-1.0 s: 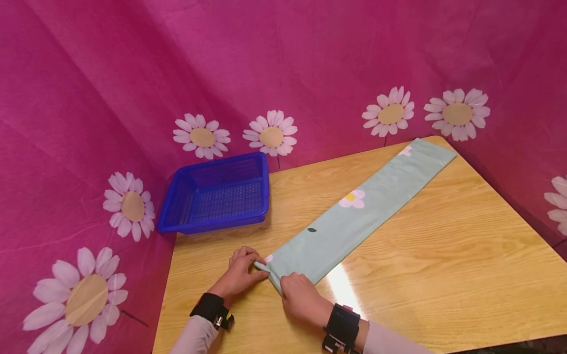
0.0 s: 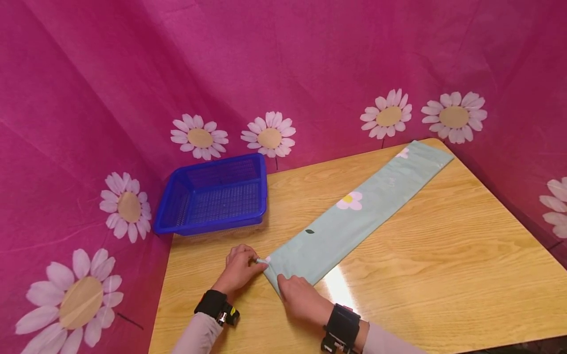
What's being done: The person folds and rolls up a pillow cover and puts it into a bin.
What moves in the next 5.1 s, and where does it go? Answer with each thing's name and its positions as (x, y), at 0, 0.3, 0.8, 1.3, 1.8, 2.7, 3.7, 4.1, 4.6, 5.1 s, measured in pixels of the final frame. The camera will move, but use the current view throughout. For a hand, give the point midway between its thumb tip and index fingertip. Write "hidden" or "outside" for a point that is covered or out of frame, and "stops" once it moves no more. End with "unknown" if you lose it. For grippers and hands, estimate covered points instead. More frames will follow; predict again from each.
left hand: (267, 262) (268, 260) (276, 273) (280, 275) (280, 272) (281, 269) (280, 260) (281, 257) (282, 254) (283, 260)
right hand: (287, 286) (290, 288) (291, 288) (287, 292) (283, 288) (292, 283) (297, 281) (299, 280) (301, 282) (301, 284)

